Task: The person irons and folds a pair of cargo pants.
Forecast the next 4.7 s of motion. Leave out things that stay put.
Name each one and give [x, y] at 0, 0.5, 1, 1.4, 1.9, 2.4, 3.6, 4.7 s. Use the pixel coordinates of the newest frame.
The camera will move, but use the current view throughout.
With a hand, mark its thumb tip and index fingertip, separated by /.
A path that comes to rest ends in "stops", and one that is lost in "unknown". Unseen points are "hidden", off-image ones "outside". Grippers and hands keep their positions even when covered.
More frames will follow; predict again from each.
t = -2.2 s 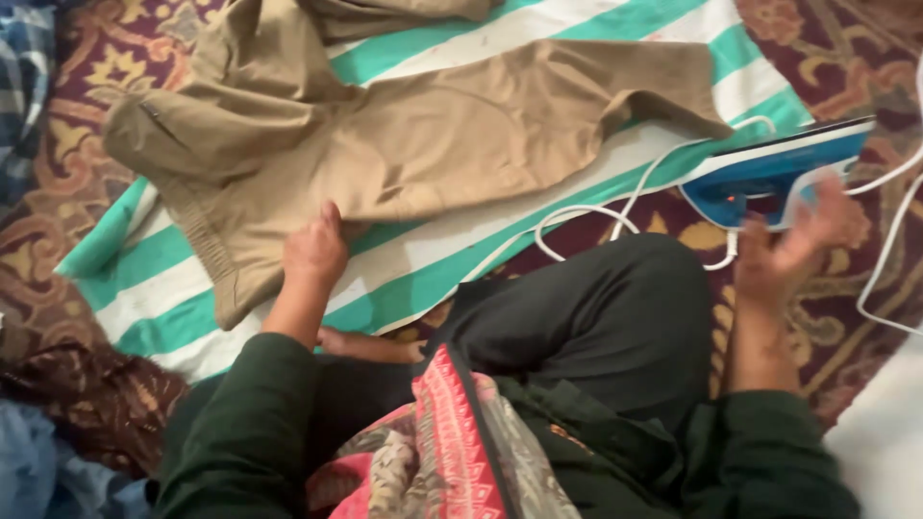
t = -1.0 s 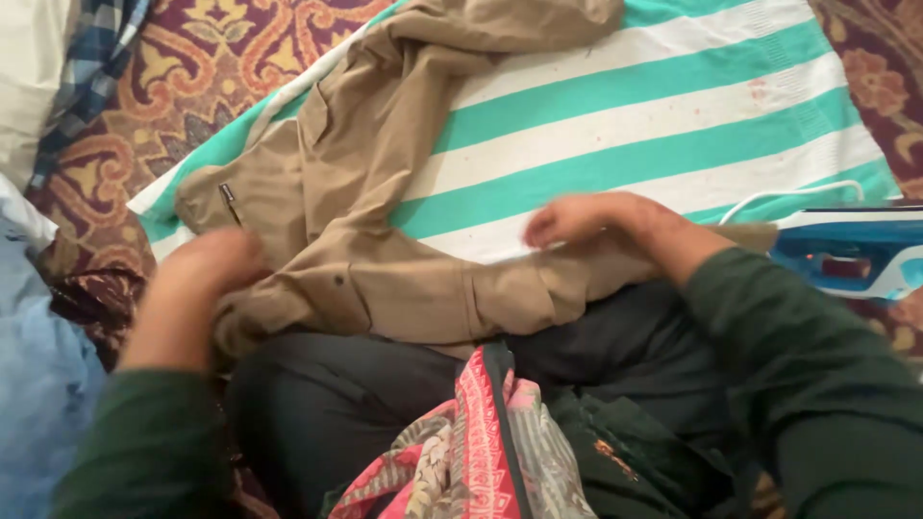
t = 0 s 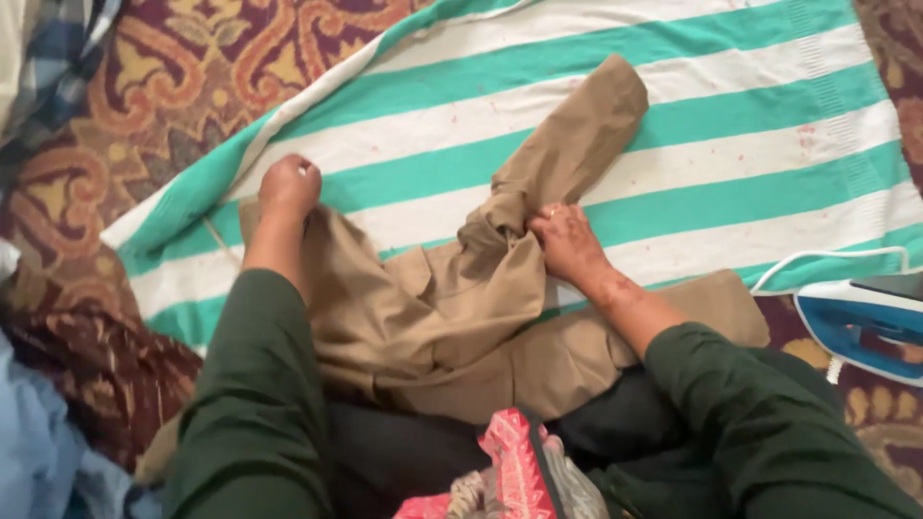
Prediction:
khaki cargo pants: [433, 310] [482, 297] [501, 225] [458, 190] [489, 130] [480, 146] [364, 213] [437, 179]
left hand: [313, 165]/[311, 165] [312, 121]/[286, 83] [342, 149]/[331, 136] [311, 102]/[302, 95] [196, 106]/[180, 109] [269, 78]/[229, 38] [115, 178]/[93, 155] [361, 83]/[351, 79]
right hand: [530, 242]/[531, 230] [561, 258]/[564, 246] [677, 171]/[666, 173] [630, 168]/[640, 147] [776, 23]/[785, 40] [801, 34]/[798, 28] [626, 178]/[615, 148] [738, 68]/[745, 73]

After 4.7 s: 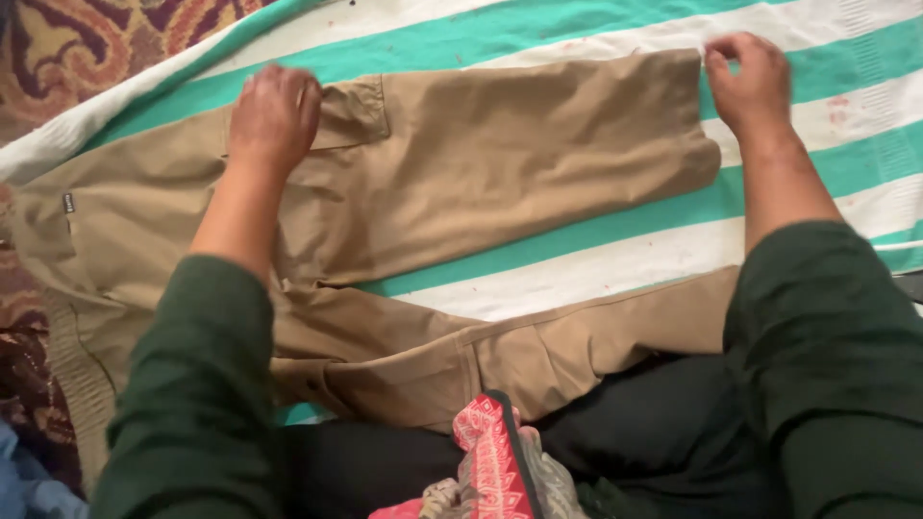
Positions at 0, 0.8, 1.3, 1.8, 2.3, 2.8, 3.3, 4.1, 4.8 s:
khaki cargo pants: [325, 245] [320, 225] stops
left hand: [317, 88]/[308, 83] [479, 128]/[470, 73] [388, 130]/[351, 78] [499, 197]/[485, 135] [497, 198]/[484, 139] [489, 212]/[473, 158] [395, 137]/[368, 83] [454, 198]/[436, 147] [443, 220]/[423, 171]
right hand: [716, 53]/[724, 57] [609, 84]/[610, 48] [605, 103]/[623, 54] [544, 157]/[552, 111] [541, 156]/[549, 112] [561, 172]/[566, 133] [600, 90]/[622, 39] [585, 181]/[592, 139] [617, 181]/[641, 141]

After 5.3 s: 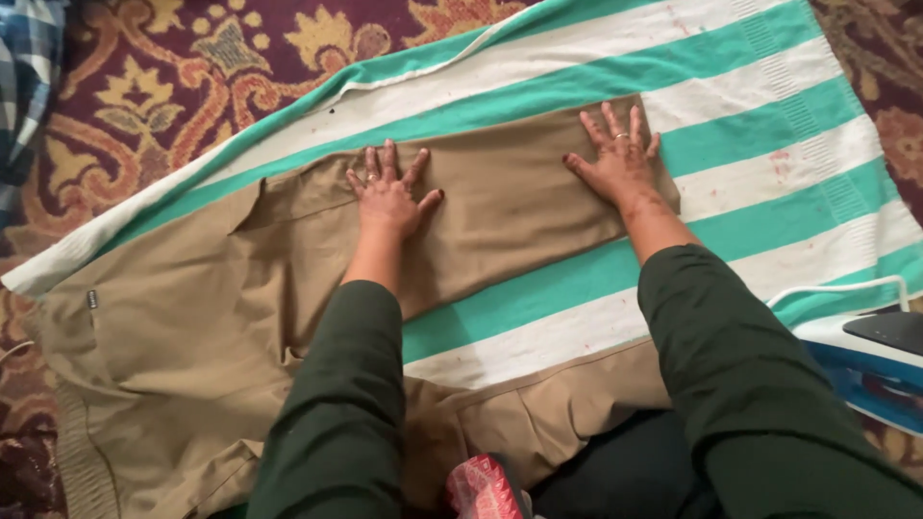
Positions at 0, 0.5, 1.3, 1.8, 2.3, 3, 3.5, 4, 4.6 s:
blue and white steam iron: [873, 372] [873, 372] [873, 372] [873, 372] [725, 199] [639, 120] [620, 168] [575, 142] [493, 150]
left hand: [440, 197]/[425, 151] [453, 261]/[437, 214] [421, 284]/[434, 286] [411, 296]/[422, 295] [490, 266]/[488, 257] [509, 241]/[489, 197] [503, 248]/[483, 203] [483, 254]/[460, 216] [481, 266]/[463, 229]
right hand: [563, 164]/[579, 117] [559, 214]/[565, 171] [826, 392]/[843, 349] [880, 405]/[913, 390] [742, 190]/[760, 178] [633, 90]/[681, 84] [612, 141]/[654, 131] [559, 110]/[596, 99] [470, 118]/[505, 107]

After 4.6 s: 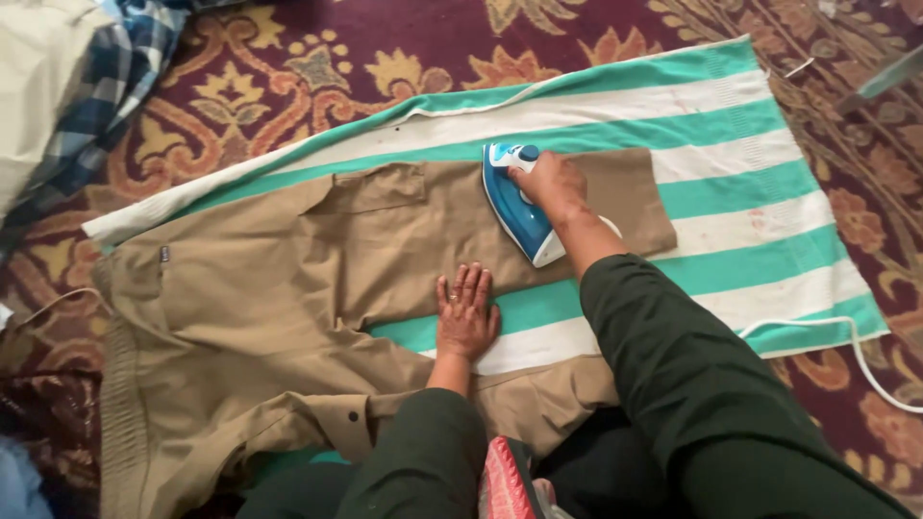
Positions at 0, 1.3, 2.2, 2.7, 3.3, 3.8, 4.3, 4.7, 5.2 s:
khaki cargo pants: [353, 288] [353, 288] [353, 288] [361, 294] [365, 323] [348, 321] [343, 316] [332, 318] [323, 324]
blue and white steam iron: [522, 202] [654, 218] [609, 243] [468, 314] [441, 296] [361, 259] [421, 203] [340, 202] [362, 151]
left hand: [496, 307]/[485, 269] [491, 306]/[483, 274] [464, 306]/[461, 270] [353, 323]/[349, 303] [353, 293]/[348, 284] [398, 333]/[393, 321] [405, 350]/[390, 323] [409, 347]/[393, 330] [403, 356]/[399, 335]
right hand: [508, 171]/[538, 165] [648, 195]/[685, 190] [619, 249]/[619, 213] [468, 308]/[475, 268] [448, 287]/[458, 249] [368, 262]/[375, 225] [437, 199]/[450, 162] [348, 203]/[360, 166] [391, 134]/[405, 105]

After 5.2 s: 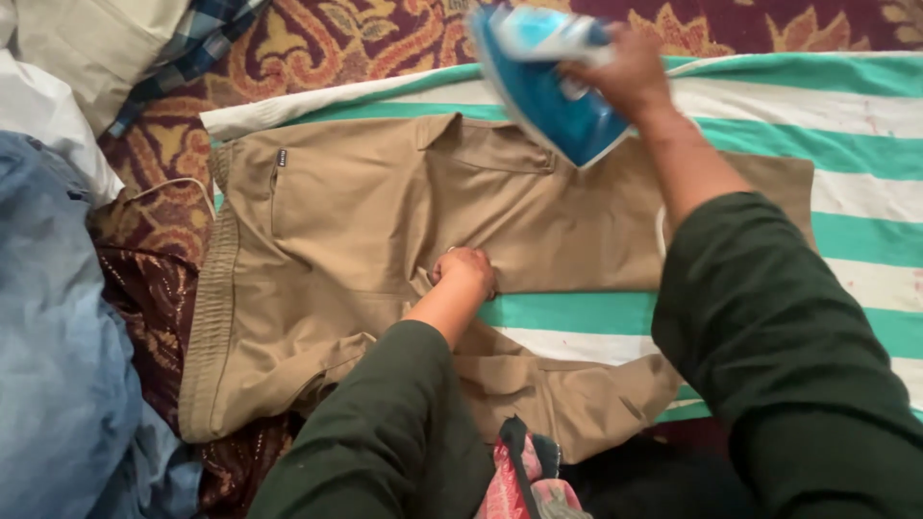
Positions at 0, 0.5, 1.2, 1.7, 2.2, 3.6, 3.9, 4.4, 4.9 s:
khaki cargo pants: [425, 248] [453, 259] [453, 259] [453, 259] [453, 259] [453, 259] [453, 259] [434, 288] [425, 273]
blue and white steam iron: [551, 79] [638, 169] [632, 224] [608, 199] [614, 222] [458, 136] [455, 203] [395, 239] [402, 247]
left hand: [487, 301]/[485, 279] [477, 189]/[455, 138] [459, 206]/[437, 157] [453, 211]/[438, 156] [458, 183]/[444, 139] [364, 123]/[337, 90] [336, 160]/[312, 134] [250, 273]/[187, 268] [275, 255]/[230, 221]
right hand: [561, 69]/[583, 41] [645, 174]/[671, 138] [646, 234]/[667, 197] [604, 173]/[639, 162] [619, 210]/[655, 187] [459, 135]/[472, 91] [457, 212]/[460, 179] [388, 245]/[400, 209] [400, 260]/[407, 224]

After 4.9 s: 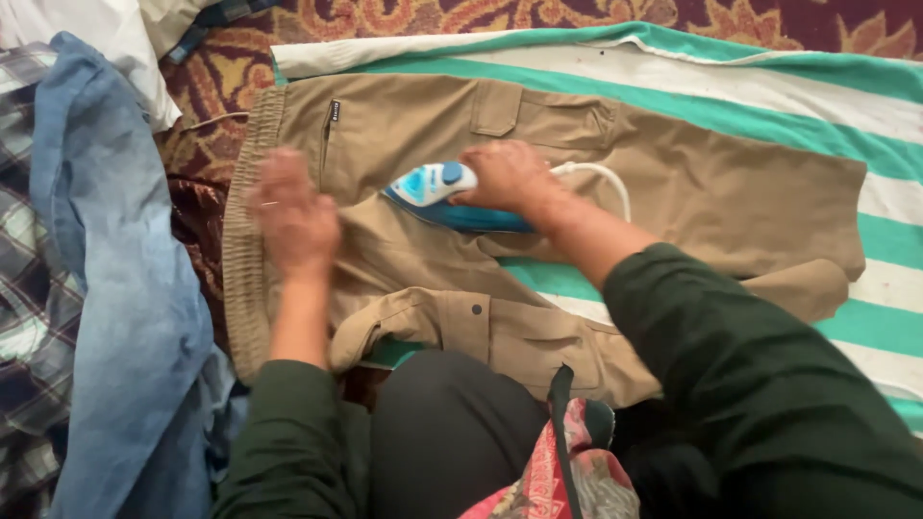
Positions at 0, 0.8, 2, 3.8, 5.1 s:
blue and white steam iron: [454, 198] [406, 92] [348, 190] [352, 112] [540, 250]
left hand: [322, 197]/[289, 156] [402, 218]/[365, 173] [299, 212]/[262, 181] [331, 227]/[288, 185] [284, 234]/[270, 212]
right hand: [453, 209]/[460, 176] [386, 64]/[418, 42] [352, 202]/[358, 162] [346, 106]/[356, 66] [542, 242]/[559, 213]

